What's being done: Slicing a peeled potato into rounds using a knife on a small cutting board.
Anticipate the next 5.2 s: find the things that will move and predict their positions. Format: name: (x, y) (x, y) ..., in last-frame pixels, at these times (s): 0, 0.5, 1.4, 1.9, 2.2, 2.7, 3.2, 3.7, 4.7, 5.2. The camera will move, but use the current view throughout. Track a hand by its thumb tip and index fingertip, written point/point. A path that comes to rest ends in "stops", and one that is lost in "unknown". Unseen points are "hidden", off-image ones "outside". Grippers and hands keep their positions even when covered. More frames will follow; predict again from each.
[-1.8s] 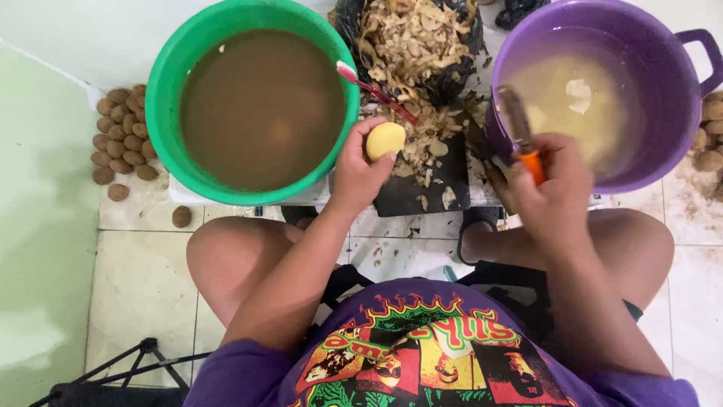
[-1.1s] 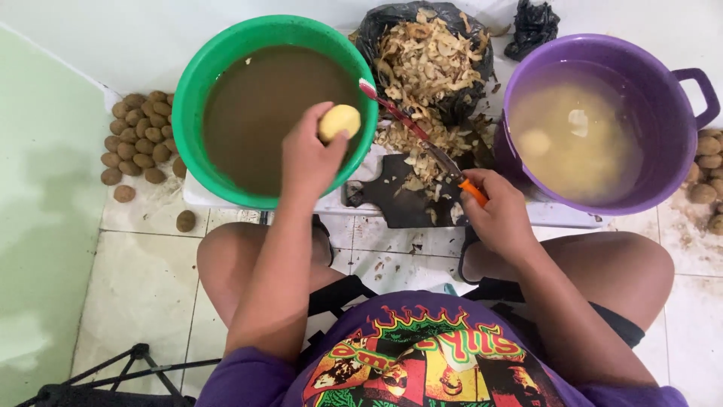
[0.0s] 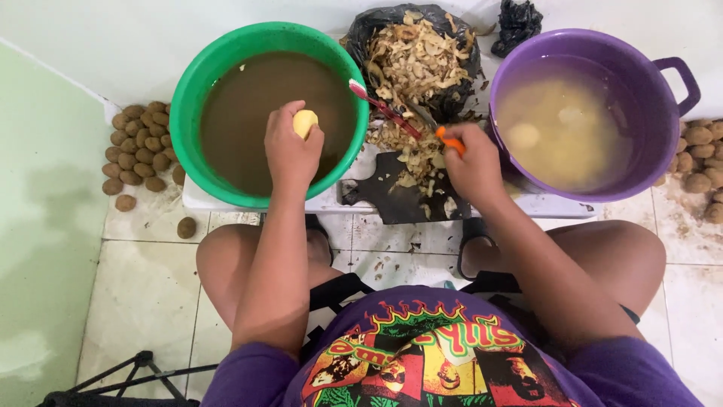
orange-handled peeler: (438, 131) (407, 143) (384, 133) stops
dark kitchen knife: hidden hidden (474, 163) (470, 176) (410, 210) (466, 181) (476, 187) (445, 198) (436, 207) (460, 223)
left hand: (314, 128)/(303, 105) (315, 130)/(305, 109) (376, 211)/(367, 195) (372, 207)/(364, 188) stops
right hand: (451, 149)/(446, 137) (430, 151)/(421, 142) (489, 198)/(492, 183) (474, 209)/(484, 186) (436, 248)/(438, 228) (476, 219)/(485, 202) (488, 224)/(496, 210) (474, 239)/(476, 222) (459, 245)/(468, 225) (496, 251)/(497, 246)

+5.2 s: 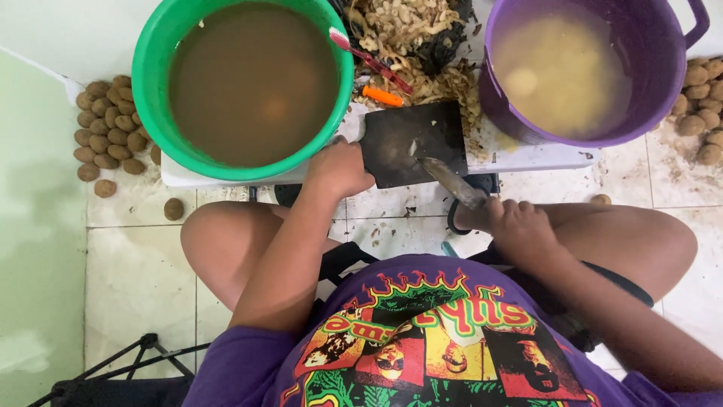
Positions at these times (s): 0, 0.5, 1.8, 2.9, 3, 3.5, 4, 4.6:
dark kitchen knife: (461, 189) (523, 206) (470, 166) (457, 160) (453, 164) (443, 164) (444, 168) (433, 174)
left hand: (365, 177)/(352, 159) (360, 176)/(354, 163) (368, 177)/(357, 152) (410, 153)/(424, 124) (412, 152)/(424, 134) (414, 158)/(415, 149) (414, 159)/(416, 150) (415, 158)/(412, 146)
right hand: (500, 217)/(500, 211) (556, 236)/(583, 224) (497, 193)/(494, 190) (454, 210)/(476, 184) (455, 208)/(469, 186) (464, 212)/(468, 192) (471, 217)/(478, 201) (446, 215)/(460, 207)

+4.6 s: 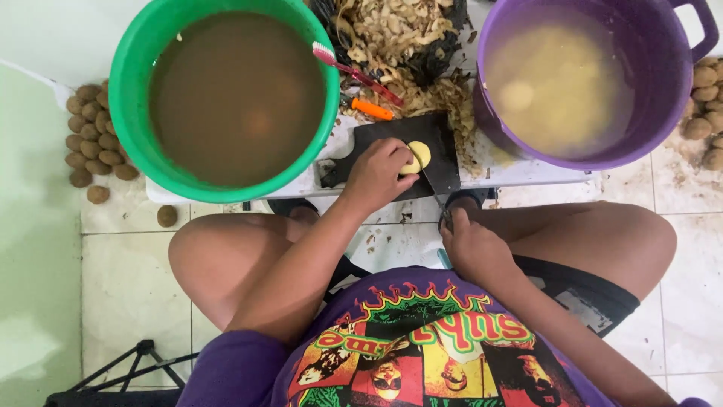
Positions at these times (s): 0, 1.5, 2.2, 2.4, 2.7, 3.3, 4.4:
left hand: (412, 175)/(409, 163) (394, 171)/(393, 153) (396, 171)/(396, 148) (392, 165)/(392, 145) (397, 170)/(392, 149) (390, 169)/(386, 154) (392, 171)/(381, 157)

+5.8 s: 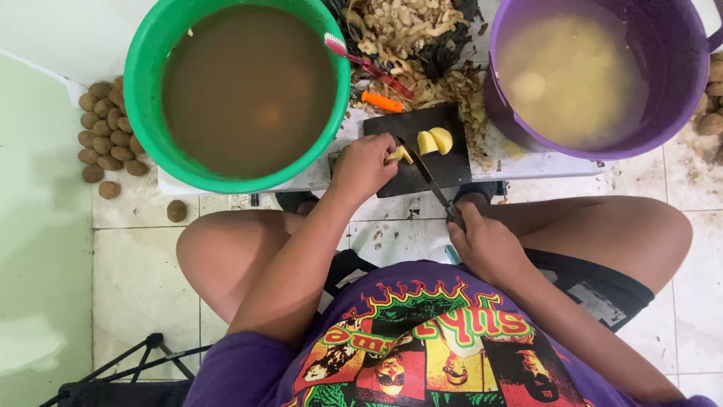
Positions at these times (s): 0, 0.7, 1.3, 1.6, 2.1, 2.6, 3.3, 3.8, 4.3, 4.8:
left hand: (393, 162)/(390, 155) (393, 162)/(391, 156) (392, 163)/(390, 155) (392, 160)/(398, 144) (392, 163)/(401, 144) (394, 162)/(391, 155) (395, 161)/(390, 156) (393, 162)/(391, 156) (393, 162)/(390, 155) (393, 161)/(400, 149)
right hand: (452, 226)/(461, 212) (449, 226)/(455, 211) (451, 235)/(460, 225) (451, 236)/(462, 230) (457, 238)/(469, 233) (456, 235)/(463, 221) (451, 234)/(458, 223) (450, 235)/(457, 222) (449, 235)/(458, 226) (453, 234)/(461, 226)

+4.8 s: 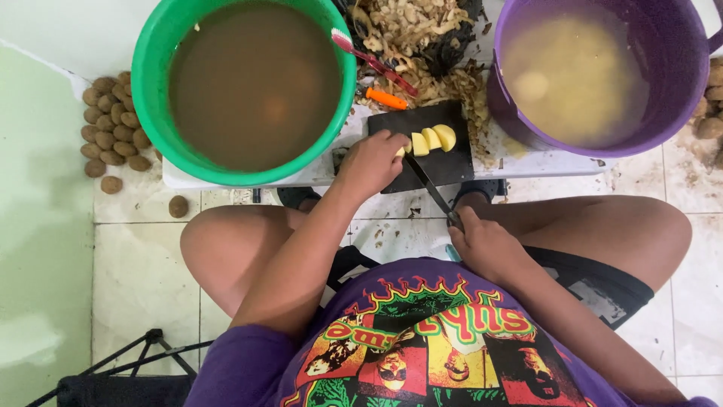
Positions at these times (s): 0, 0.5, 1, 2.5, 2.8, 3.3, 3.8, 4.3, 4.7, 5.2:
small potato sliver: hidden hidden hidden hidden hidden hidden hidden hidden (413, 148) (470, 125)
left hand: (397, 157)/(404, 146) (396, 157)/(395, 149) (397, 159)/(393, 152) (397, 158)/(391, 153) (397, 160)/(391, 154) (398, 156)/(394, 149) (403, 156)/(399, 149) (400, 155)/(404, 135) (406, 139)/(407, 136) (410, 133)/(417, 130)

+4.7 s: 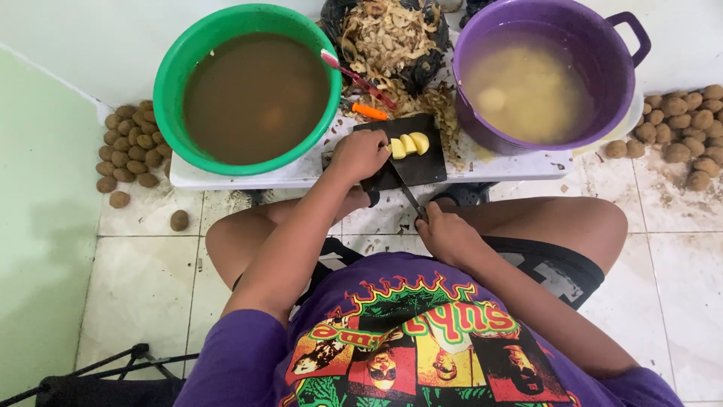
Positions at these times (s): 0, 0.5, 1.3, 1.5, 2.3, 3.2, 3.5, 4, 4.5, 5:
dark kitchen knife: (406, 189) (407, 188) (409, 190) (409, 185) (401, 186) (404, 192) (421, 181) (430, 168) stops
small potato sliver: (383, 146) (424, 119) (535, 48) (535, 48) (535, 48) hidden hidden hidden hidden hidden
left hand: (382, 147)/(384, 146) (382, 137)/(388, 135) (377, 157)/(375, 144) (372, 171)/(371, 159) (369, 168)/(369, 160) (373, 165)/(373, 148) (381, 160)/(379, 144) (383, 154)/(383, 142) (381, 149)/(382, 142) (382, 143)/(381, 143)
right hand: (421, 225)/(431, 217) (422, 224)/(432, 213) (424, 224)/(432, 213) (428, 219)/(436, 208) (418, 223)/(426, 214) (425, 231)/(432, 220) (436, 223)/(444, 213) (439, 209)/(442, 201) stops

